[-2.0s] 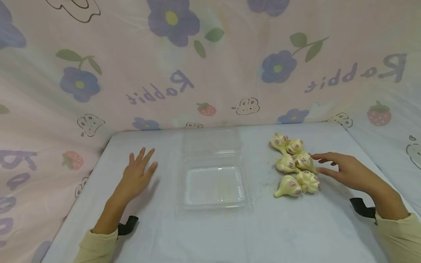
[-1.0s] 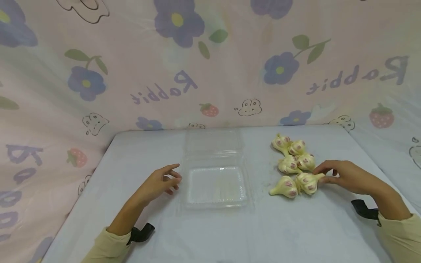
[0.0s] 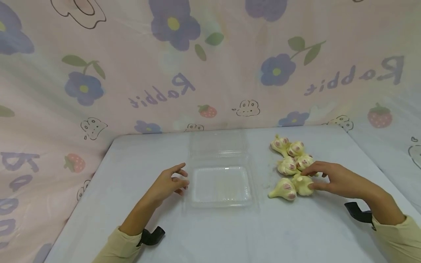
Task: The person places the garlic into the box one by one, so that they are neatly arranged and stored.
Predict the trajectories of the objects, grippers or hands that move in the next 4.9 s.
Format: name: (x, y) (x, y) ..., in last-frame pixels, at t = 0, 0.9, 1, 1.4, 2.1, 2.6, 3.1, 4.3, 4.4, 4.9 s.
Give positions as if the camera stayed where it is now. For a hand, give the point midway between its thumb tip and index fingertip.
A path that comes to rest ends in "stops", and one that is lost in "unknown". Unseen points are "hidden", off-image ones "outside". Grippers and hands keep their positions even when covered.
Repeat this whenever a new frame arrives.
garlic bulb: (303, 185) (305, 180) (304, 177) (302, 170) (294, 169) (279, 163) (255, 163) (211, 172) (209, 172) (203, 171)
right hand: (309, 182) (308, 181) (309, 179) (307, 173) (302, 172) (286, 166) (262, 163) (212, 174) (209, 174) (202, 171)

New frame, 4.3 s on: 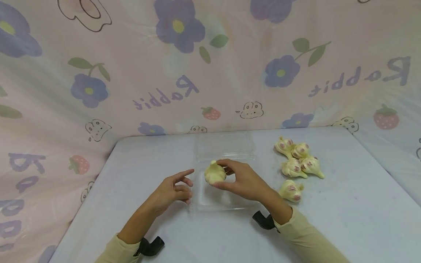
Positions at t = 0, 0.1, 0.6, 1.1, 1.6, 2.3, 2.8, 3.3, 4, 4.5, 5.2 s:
garlic bulb: (215, 174) (213, 174) (207, 172) stops
right hand: (216, 175) (213, 176) (206, 173) (208, 176) (210, 175) (209, 176) (209, 175) (214, 174) (268, 181) (288, 190) (290, 192)

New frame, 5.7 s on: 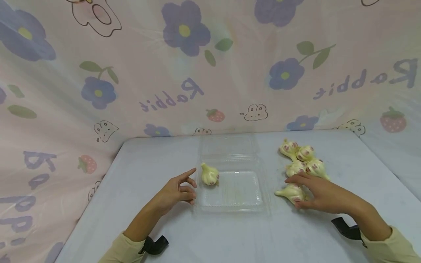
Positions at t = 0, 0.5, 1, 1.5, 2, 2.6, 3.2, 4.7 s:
garlic bulb: (293, 194) (293, 193) (292, 190) (287, 193) (287, 193) (289, 194) (289, 194) (289, 184)

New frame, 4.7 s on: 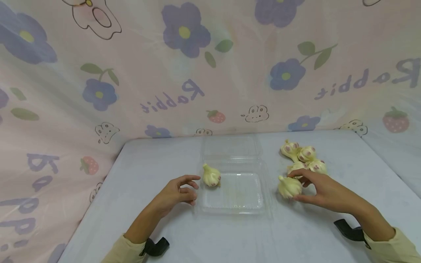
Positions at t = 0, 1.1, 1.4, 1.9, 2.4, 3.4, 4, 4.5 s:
garlic bulb: (290, 187) (290, 180) (288, 180) (284, 181) (271, 178) (239, 170) (235, 172) (232, 174)
right hand: (294, 188) (296, 181) (293, 183) (290, 182) (276, 179) (243, 171) (238, 173) (236, 175)

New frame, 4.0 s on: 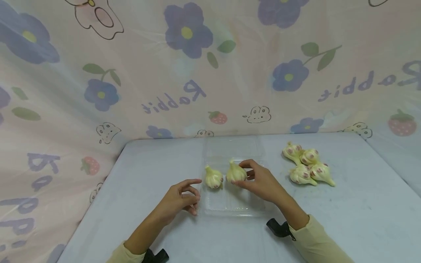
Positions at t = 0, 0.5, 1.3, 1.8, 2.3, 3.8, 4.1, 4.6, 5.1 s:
garlic bulb: (301, 175) (301, 175) (301, 175) (301, 175) (301, 175) (292, 176) (288, 178) (285, 176) (293, 178)
right hand: (239, 175) (237, 177) (240, 178) (240, 179) (245, 176) (300, 176) (297, 180) (299, 179) (305, 173)

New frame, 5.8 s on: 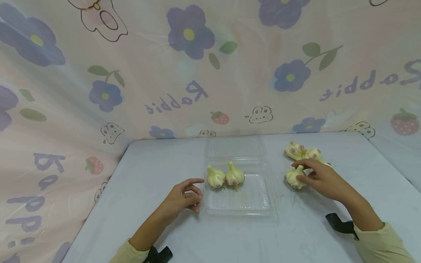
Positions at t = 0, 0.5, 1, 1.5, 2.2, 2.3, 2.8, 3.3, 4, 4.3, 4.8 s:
garlic bulb: (296, 178) (294, 174) (290, 176) (290, 174) (286, 170) (286, 170) (286, 168) (285, 168) (281, 170) (272, 167) (260, 169)
right hand: (298, 173) (295, 173) (293, 177) (292, 175) (292, 173) (293, 172) (293, 171) (292, 171) (286, 172) (278, 169) (266, 171)

